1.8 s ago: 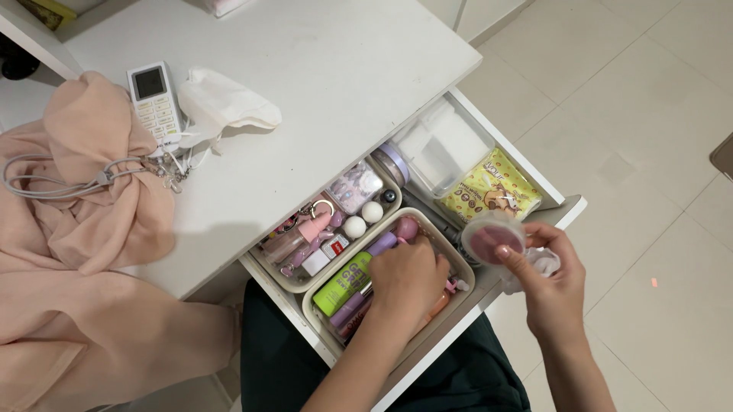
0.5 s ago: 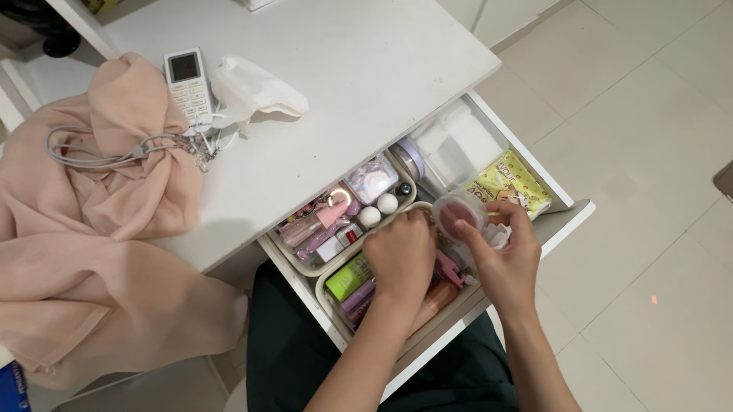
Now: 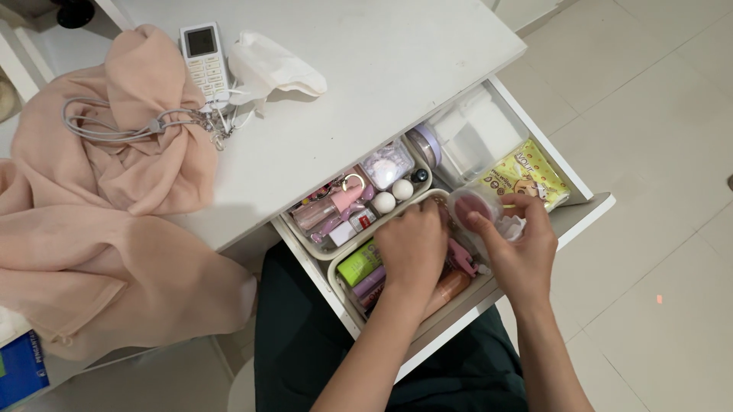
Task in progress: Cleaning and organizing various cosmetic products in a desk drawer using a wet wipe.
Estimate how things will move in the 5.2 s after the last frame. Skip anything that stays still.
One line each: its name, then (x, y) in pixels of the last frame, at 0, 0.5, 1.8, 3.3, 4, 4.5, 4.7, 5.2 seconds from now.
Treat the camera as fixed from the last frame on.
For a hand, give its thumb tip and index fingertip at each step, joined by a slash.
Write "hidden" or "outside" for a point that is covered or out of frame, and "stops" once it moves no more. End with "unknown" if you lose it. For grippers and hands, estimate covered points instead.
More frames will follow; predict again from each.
clear round case with pink puff: (473, 208) (457, 211) (444, 216) (416, 285) (446, 302) (455, 294) (456, 270) (448, 202)
crumpled white wet wipe: (511, 228) (494, 231) (475, 225) (475, 337) (500, 331) (501, 302) (503, 285) (487, 223)
small round pink cosmetic: hidden (411, 213) (429, 208) (352, 222) (450, 217) (392, 215) (399, 185) (422, 171)
left hand: (429, 216)/(427, 219) (422, 221)/(403, 217) (436, 212)/(419, 205) (331, 221)/(385, 266) (430, 217)/(440, 214) (405, 231)/(411, 209) (393, 199)/(407, 182) (417, 169)/(423, 166)
right hand: (471, 216)/(501, 201) (459, 222)/(490, 205) (442, 231)/(465, 192) (423, 323)/(448, 283) (456, 351)/(459, 283) (443, 309)/(467, 275) (457, 285)/(475, 253) (454, 215)/(478, 198)

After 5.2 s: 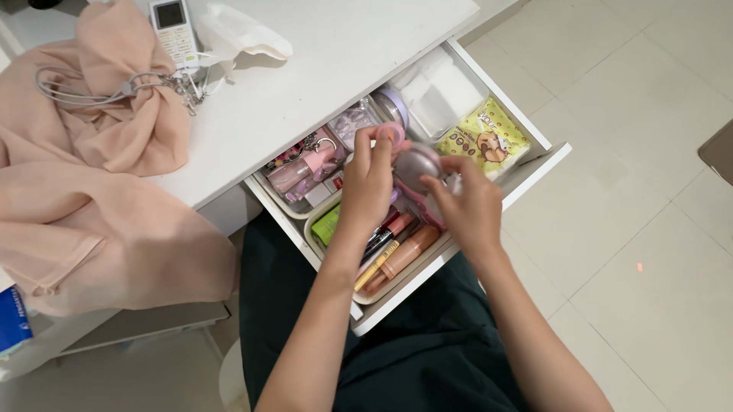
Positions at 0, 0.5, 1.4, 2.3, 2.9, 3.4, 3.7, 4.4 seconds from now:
clear round case with pink puff: (417, 166) (402, 172) (414, 175) (416, 176) (409, 178) (411, 175) (413, 173) (408, 178)
crumpled white wet wipe: (454, 183) (436, 184) (454, 169) (430, 175) (428, 180) (436, 167) (432, 167) (471, 169)
small round pink cosmetic: (389, 135) (391, 149) (402, 158) (407, 164) (401, 158) (417, 162) (411, 160) (402, 187)
left hand: (383, 130)/(391, 132) (385, 142)/(392, 149) (398, 156)/(400, 162) (398, 157)/(401, 162) (392, 154)/(402, 158) (409, 152)/(411, 157) (404, 156)/(414, 162) (408, 183)/(398, 177)
right hand: (423, 177)/(445, 161) (413, 191)/(435, 174) (419, 177)/(438, 153) (407, 190)/(426, 159) (413, 188)/(433, 172) (410, 185)/(430, 158) (408, 187)/(425, 155) (429, 186)/(454, 151)

